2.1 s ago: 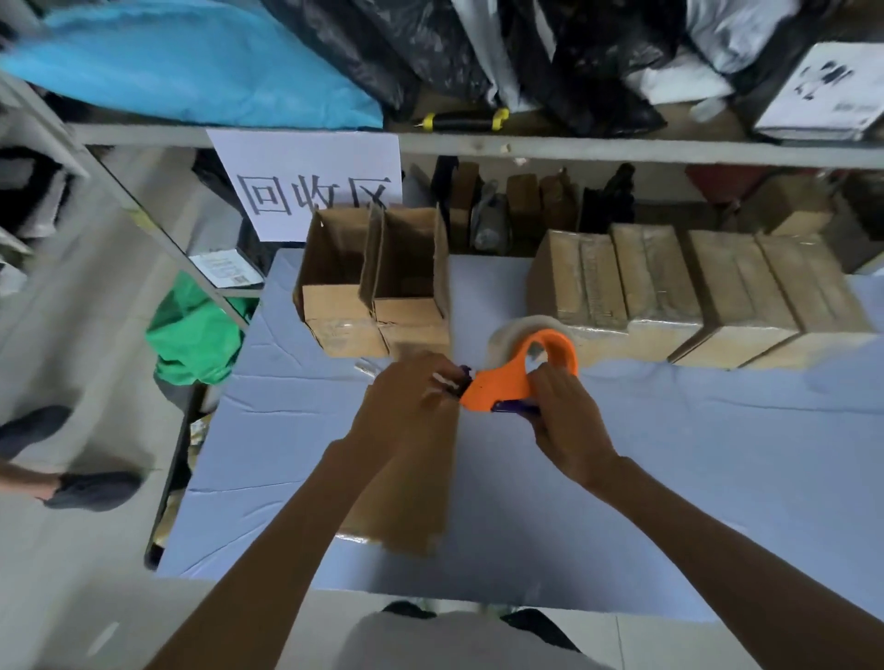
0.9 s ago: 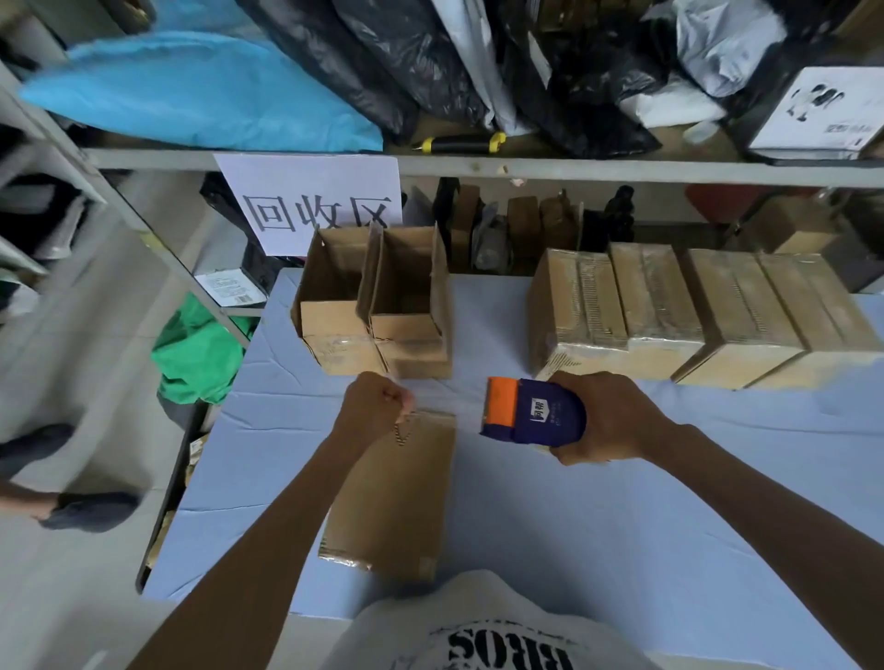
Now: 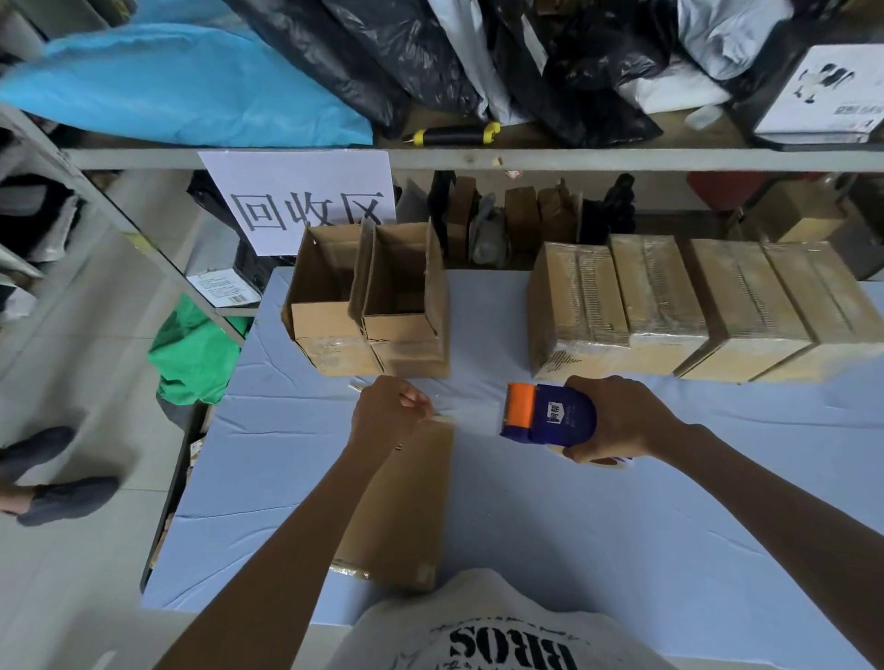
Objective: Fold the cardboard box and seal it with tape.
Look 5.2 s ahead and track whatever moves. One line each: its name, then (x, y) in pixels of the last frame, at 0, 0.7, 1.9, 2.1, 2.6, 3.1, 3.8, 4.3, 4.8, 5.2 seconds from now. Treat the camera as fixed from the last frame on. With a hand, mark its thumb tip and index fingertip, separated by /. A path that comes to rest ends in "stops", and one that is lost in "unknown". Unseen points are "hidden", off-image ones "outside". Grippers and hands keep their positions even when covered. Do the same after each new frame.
orange and blue tape dispenser: (555, 417) (546, 417) (420, 424) (426, 421) (503, 447) (483, 427) (585, 482) stops
brown cardboard box: (401, 503) (402, 501) (365, 507) (362, 498) (368, 495) (379, 495) (401, 497) (441, 465) stops
left hand: (434, 406)/(426, 401) (411, 395)/(408, 383) (434, 458)/(387, 399) (426, 462)/(383, 394) (429, 466)/(386, 391) (437, 458)/(399, 390) (391, 420)/(388, 412) (430, 400)/(402, 362) (414, 402)/(406, 408) (414, 400)/(413, 405)
right hand: (564, 462)/(559, 401) (559, 461)/(554, 399) (419, 412)/(438, 363) (436, 423)/(447, 363) (507, 462)/(512, 403) (483, 446)/(502, 396) (483, 432)/(494, 415) (489, 386)/(494, 366) (483, 405)/(488, 410) (488, 407)/(505, 377)

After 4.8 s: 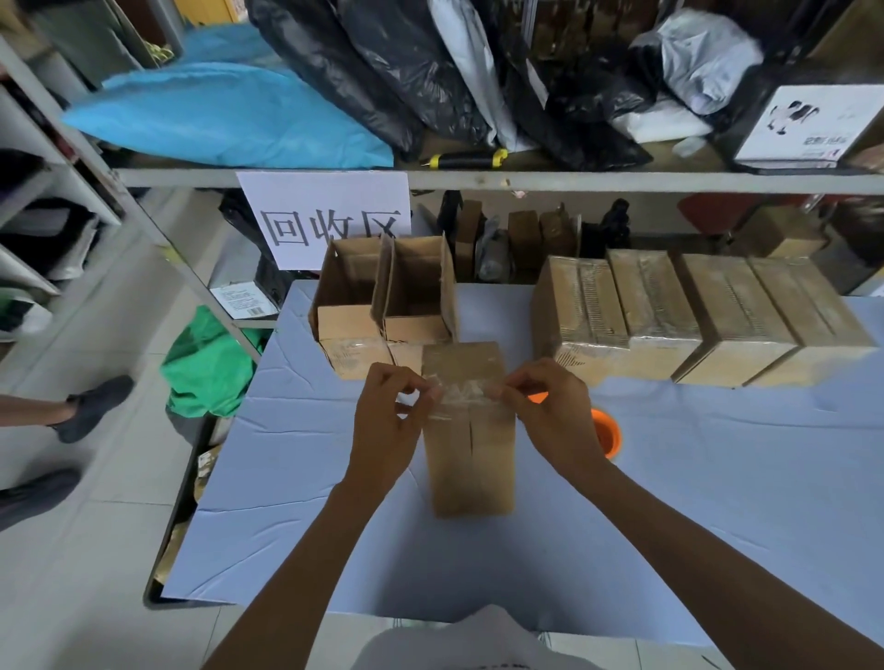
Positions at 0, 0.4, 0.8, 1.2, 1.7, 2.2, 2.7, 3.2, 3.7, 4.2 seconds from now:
orange and blue tape dispenser: (604, 431) (604, 431) (604, 431) (604, 431) (604, 431) (604, 431) (604, 431) (604, 431) (604, 431) (567, 402)
brown cardboard box: (468, 431) (468, 430) (470, 422) (470, 410) (464, 406) (472, 413) (476, 443) (471, 449) (439, 444) (425, 460)
left hand: (436, 386)/(430, 391) (435, 386)/(434, 390) (436, 379)/(436, 365) (446, 373)/(440, 364) (435, 356)/(434, 357) (437, 396)/(442, 391) (424, 393)/(435, 397) (464, 400)/(435, 363) (495, 432)/(463, 378) (475, 461)/(456, 405)
right hand: (498, 388)/(504, 391) (502, 394)/(518, 367) (473, 399)/(469, 385) (489, 380)/(482, 359) (471, 360)/(464, 352) (507, 336)/(503, 328) (508, 431)/(483, 379) (475, 421)/(508, 419) (523, 454)/(514, 455) (545, 436)/(570, 443)

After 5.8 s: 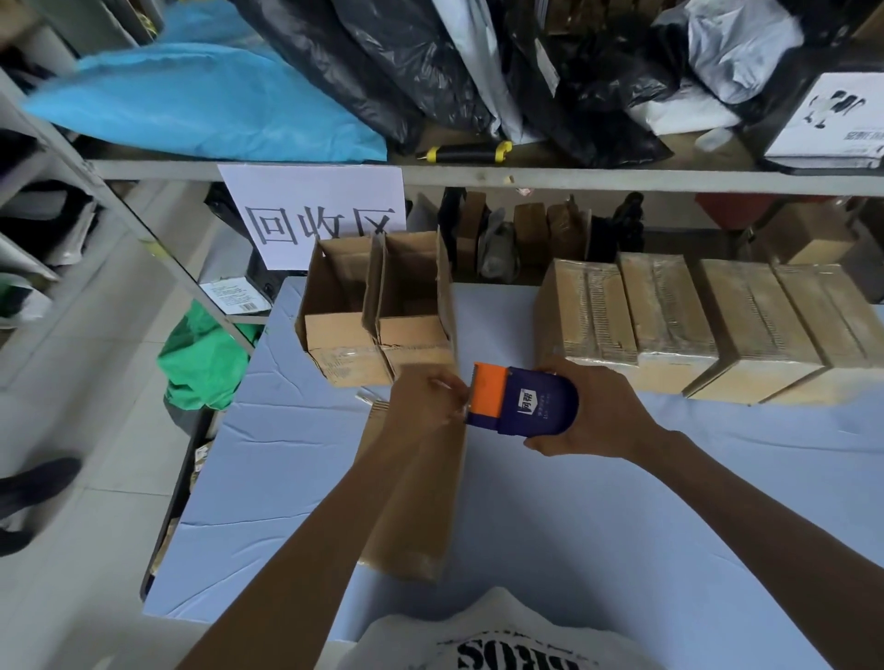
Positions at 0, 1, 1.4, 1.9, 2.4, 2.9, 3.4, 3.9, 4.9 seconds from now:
orange and blue tape dispenser: (526, 402) (573, 412) (575, 410) (571, 409) (578, 422) (565, 416) (477, 410) (547, 442) (562, 430)
brown cardboard box: (417, 495) (417, 495) (417, 495) (417, 495) (417, 499) (453, 497) (395, 496) stops
left hand: (455, 396)/(459, 393) (429, 404)/(427, 403) (436, 401)/(428, 403) (439, 405)/(437, 400) (479, 437)/(402, 403) (477, 423)/(437, 399) (466, 445)/(404, 390) (450, 442)/(396, 389) (451, 443)/(393, 392)
right hand: (524, 448)/(529, 373) (576, 458)/(573, 391) (573, 453)/(573, 389) (573, 459)/(571, 396) (576, 460)/(570, 400) (558, 447)/(554, 386) (465, 428)/(479, 374) (541, 473)/(545, 414) (555, 454)/(559, 398)

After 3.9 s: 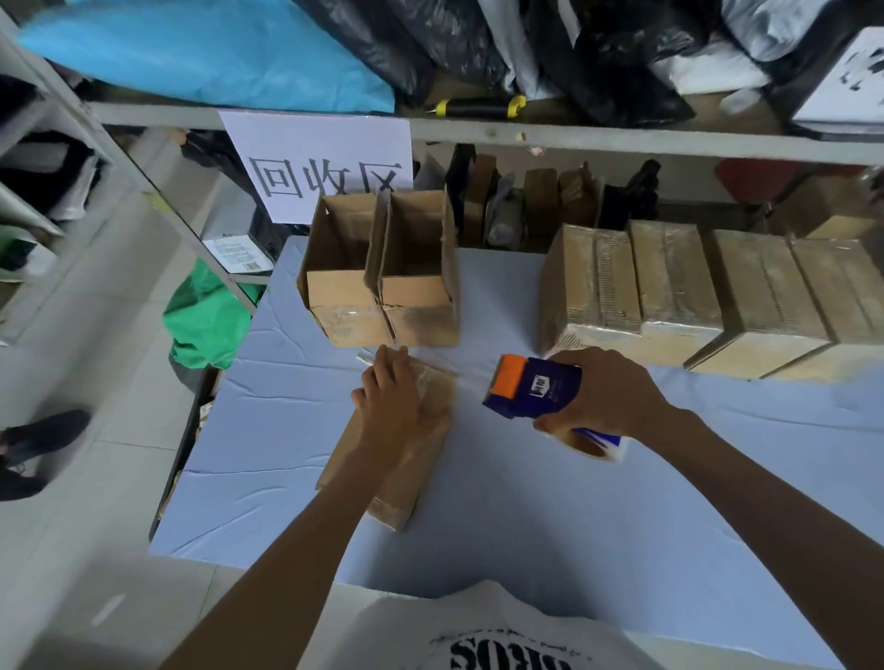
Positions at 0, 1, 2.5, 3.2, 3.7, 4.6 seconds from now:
orange and blue tape dispenser: (544, 394) (557, 384) (562, 430) stops
brown cardboard box: (392, 449) (398, 446) (451, 422) (445, 428) (447, 426) (500, 361)
left hand: (449, 402)/(397, 347) (450, 402)/(394, 351) (421, 352)/(415, 363) (417, 341)/(416, 337) (435, 357)/(432, 348) (485, 347)/(463, 289)
right hand: (537, 431)/(545, 377) (552, 417)/(559, 363) (486, 358)/(491, 365) (467, 371)/(463, 361) (475, 361)/(469, 347) (514, 343)/(549, 314)

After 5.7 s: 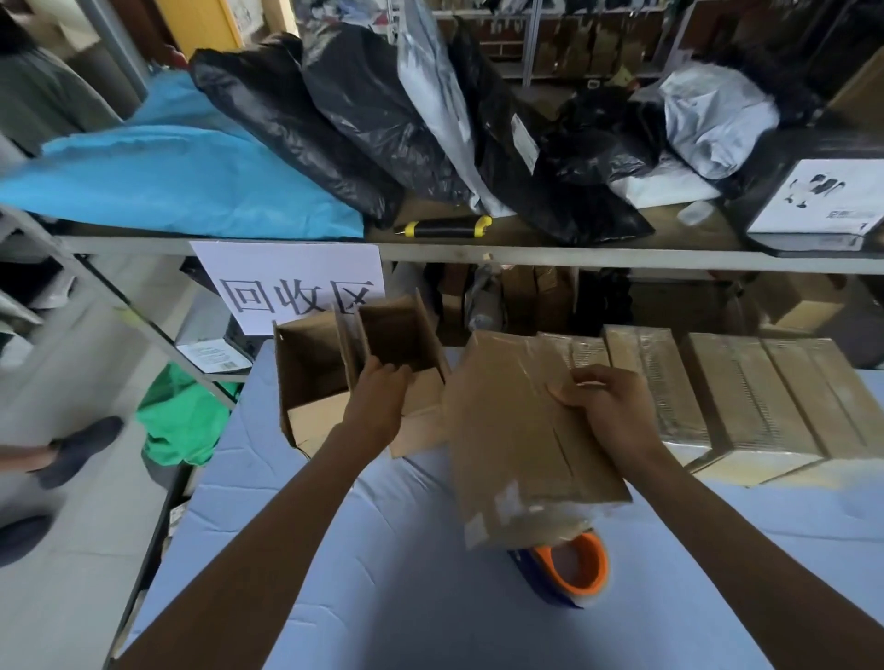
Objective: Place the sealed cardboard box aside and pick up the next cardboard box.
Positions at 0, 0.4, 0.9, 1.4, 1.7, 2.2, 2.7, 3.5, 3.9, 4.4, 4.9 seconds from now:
orange and blue tape dispenser: (564, 568) (564, 568) (564, 568) (564, 568) (564, 568) (564, 568) (564, 568) (564, 568) (564, 568) (564, 568) (543, 540)
brown cardboard box: (528, 439) (516, 405) (510, 386) (515, 393) (516, 395) (514, 402) stops
brown cardboard box: (403, 373) (392, 364) (392, 364) (392, 364) (392, 376) (399, 419) (356, 561) (351, 604) (359, 602) (375, 590) (389, 576)
left hand: (398, 389)/(412, 370) (467, 360)/(460, 368) (502, 368)/(484, 355) (515, 392)/(503, 360) (425, 363)/(405, 353) (420, 410)/(412, 421) (296, 567)/(303, 551) (323, 588)/(304, 550) (336, 577)/(314, 514) (329, 546)/(317, 519) (338, 552)/(324, 532)
right hand: (552, 382)/(558, 378) (532, 356)/(546, 359) (519, 375)/(536, 349) (526, 399)/(553, 353) (527, 398)/(548, 355) (515, 403)/(533, 363) (442, 494)/(445, 447) (416, 619)/(427, 558) (414, 601)/(458, 500) (458, 560)/(450, 534) (521, 586)/(550, 562)

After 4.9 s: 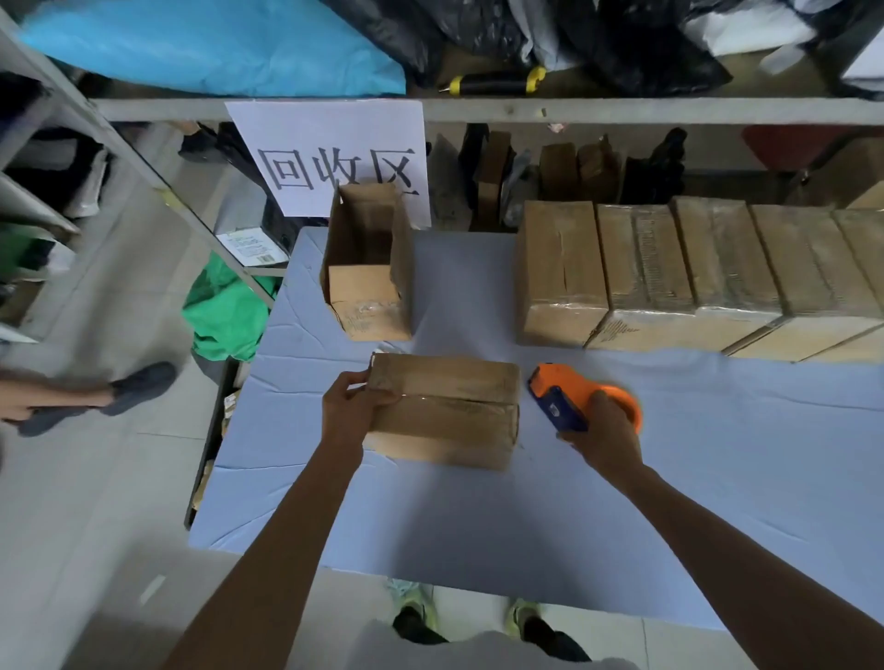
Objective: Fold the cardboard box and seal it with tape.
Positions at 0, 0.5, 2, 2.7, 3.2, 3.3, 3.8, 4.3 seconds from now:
orange and blue tape dispenser: (580, 401) (622, 341) (543, 382) (557, 394) (534, 392) (531, 393) (526, 393) (514, 401)
brown cardboard box: (443, 410) (496, 417) (515, 436) stops
left hand: (394, 394)/(381, 377) (451, 398)/(432, 385) (472, 378)/(482, 374) (437, 374)/(443, 374) (431, 379)/(434, 380) (428, 388)/(431, 394) (430, 404)/(438, 401) (442, 398)/(425, 387)
right hand: (558, 436)/(586, 417) (622, 394)/(624, 347) (537, 422)/(544, 349) (553, 434)/(553, 355) (529, 426)/(537, 359) (528, 427)/(533, 360) (524, 424)/(527, 358) (511, 429)/(523, 371)

